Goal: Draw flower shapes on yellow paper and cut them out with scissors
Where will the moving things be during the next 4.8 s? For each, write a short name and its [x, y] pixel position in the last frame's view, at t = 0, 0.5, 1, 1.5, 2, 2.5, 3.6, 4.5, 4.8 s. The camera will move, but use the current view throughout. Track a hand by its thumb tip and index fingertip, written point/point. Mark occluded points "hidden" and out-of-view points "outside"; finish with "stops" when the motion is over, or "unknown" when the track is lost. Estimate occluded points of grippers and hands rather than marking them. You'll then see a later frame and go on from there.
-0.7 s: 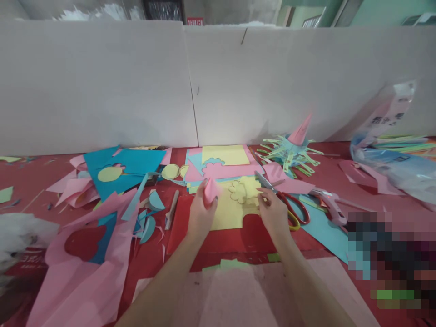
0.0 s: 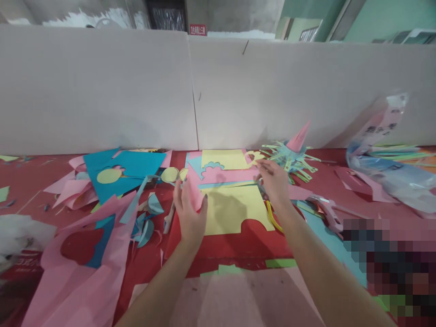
yellow paper flower ring: [255, 159] [233, 158] stops
yellow sheet with round notch: [232, 209] [235, 206] [228, 180] [232, 186] [232, 193] [232, 194] [235, 197] [241, 205] [239, 200]
left hand: [207, 199]/[193, 182] [237, 231]/[236, 228] [204, 197]/[206, 203] [213, 201]/[213, 206] [216, 204]/[216, 209] [217, 204]/[217, 210] [221, 206]/[220, 213] [225, 210]/[225, 216] [224, 210]/[225, 216]
right hand: [259, 165]/[256, 162] [267, 179]/[268, 168] [275, 196]/[274, 189] [268, 194]/[265, 192] [280, 192]/[272, 192] [283, 192]/[277, 196] [281, 191]/[270, 185] [277, 191]/[264, 199] [264, 197]/[264, 190]

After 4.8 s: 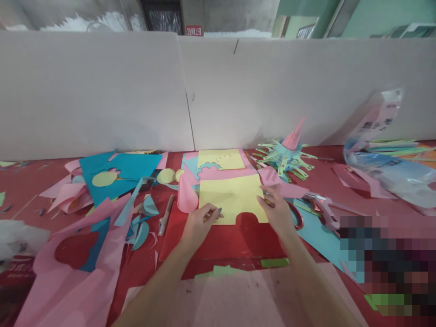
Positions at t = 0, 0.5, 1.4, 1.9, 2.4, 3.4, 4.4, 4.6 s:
yellow sheet with round notch: [232, 200] [246, 178] [238, 185] [233, 181] [239, 179] [243, 182] [238, 184] [236, 184]
left hand: [218, 210]/[220, 217] [213, 205]/[214, 212] [207, 199]/[211, 207] [205, 199]/[207, 205] [212, 201]/[211, 198] [217, 205]/[219, 203] [213, 204]/[207, 192] [214, 204]/[205, 187]
right hand: [259, 197]/[259, 190] [277, 191]/[287, 177] [272, 191]/[271, 185] [261, 195]/[260, 193] [266, 192]/[268, 199] [239, 201]/[243, 214] [237, 205]/[241, 219] [234, 207]/[239, 221]

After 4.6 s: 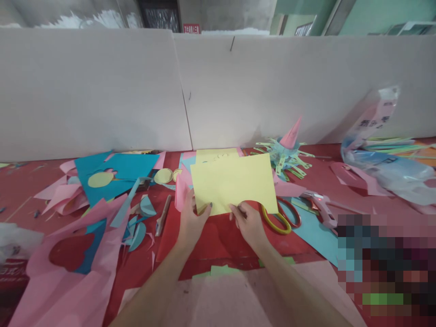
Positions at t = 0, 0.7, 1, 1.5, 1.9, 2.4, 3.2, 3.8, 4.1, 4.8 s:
yellow sheet with round notch: [233, 183] [229, 186] [229, 186] [230, 185] [250, 180] [245, 179] [235, 182] [229, 186] [231, 187] [233, 188]
left hand: [211, 203]/[202, 187] [214, 206]/[187, 183] [217, 210]/[196, 186] [218, 212]/[202, 187] [212, 206]/[193, 184] [213, 204]/[211, 195] [212, 204]/[208, 199] [213, 204]/[196, 183] [218, 208]/[195, 183] [224, 214]/[203, 185]
right hand: [232, 206]/[236, 220] [228, 211]/[231, 225] [227, 211]/[232, 224] [228, 210]/[233, 224] [241, 201]/[240, 213] [241, 200]/[241, 212] [238, 203]/[241, 217] [229, 211]/[232, 224] stops

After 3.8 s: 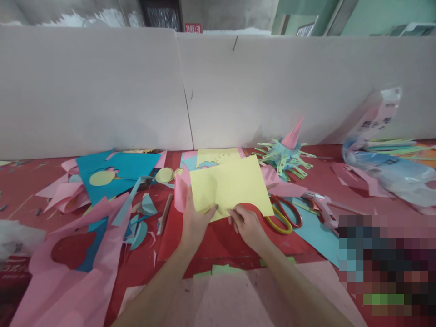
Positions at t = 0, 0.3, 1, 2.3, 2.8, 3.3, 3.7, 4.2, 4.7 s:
yellow sheet with round notch: [231, 186] [232, 186] [235, 187] [229, 187] [236, 182] stops
left hand: [215, 204]/[198, 183] [219, 207]/[196, 182] [226, 214]/[204, 185] [209, 201]/[194, 182] [208, 204]/[195, 182] [208, 209]/[200, 184] [210, 202]/[209, 193] [215, 204]/[216, 202] [209, 200]/[211, 201]
right hand: [230, 210]/[233, 224] [230, 211]/[233, 224] [229, 212]/[237, 224] [231, 209]/[234, 223] [238, 202]/[241, 213] [239, 200]/[242, 210] [240, 200]/[242, 211] [242, 198]/[250, 209] [241, 199]/[250, 211]

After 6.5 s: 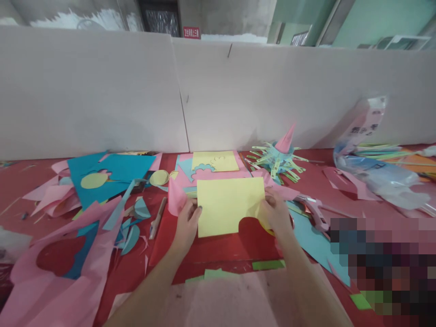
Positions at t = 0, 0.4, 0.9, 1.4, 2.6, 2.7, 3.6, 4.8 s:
yellow paper flower ring: [218, 160] [218, 160] [218, 160] hidden [217, 163] [217, 164] [205, 202] [209, 201]
yellow sheet with round notch: [230, 205] [228, 216] [231, 222] [239, 150] [218, 199] [218, 199] [222, 197] [214, 161]
left hand: [202, 208]/[203, 209] [201, 207]/[200, 204] [200, 206]/[199, 206] [197, 202]/[199, 194] [199, 201]/[200, 212] [199, 200]/[201, 211] [203, 202]/[206, 205] [204, 203]/[209, 206]
right hand: [262, 200]/[261, 189] [262, 208]/[257, 198] [268, 218]/[265, 215] [266, 163]/[266, 164] [222, 170]/[221, 171] [222, 169]/[221, 170] [229, 179]/[226, 170] [240, 157]/[237, 157]

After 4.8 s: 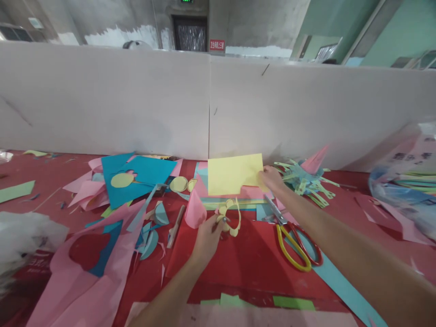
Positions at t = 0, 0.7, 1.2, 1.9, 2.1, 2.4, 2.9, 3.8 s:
pink paper cone: [195, 210] [195, 210] [195, 210] [190, 208] [185, 207] [173, 199] stops
yellow paper flower ring: [230, 217] [237, 232] [240, 223] stops
yellow-handled scissors: [286, 238] [286, 238] [290, 241] [307, 258] [312, 263] stops
left hand: [225, 219]/[229, 222] [231, 234]/[231, 213] [227, 228]/[229, 210] [215, 215]/[214, 202] [209, 214]/[207, 202] [201, 212]/[199, 199] [206, 213]/[205, 200] [210, 215]/[215, 206]
right hand: [262, 173]/[259, 172] [259, 191]/[257, 189] [279, 212]/[278, 198] unknown

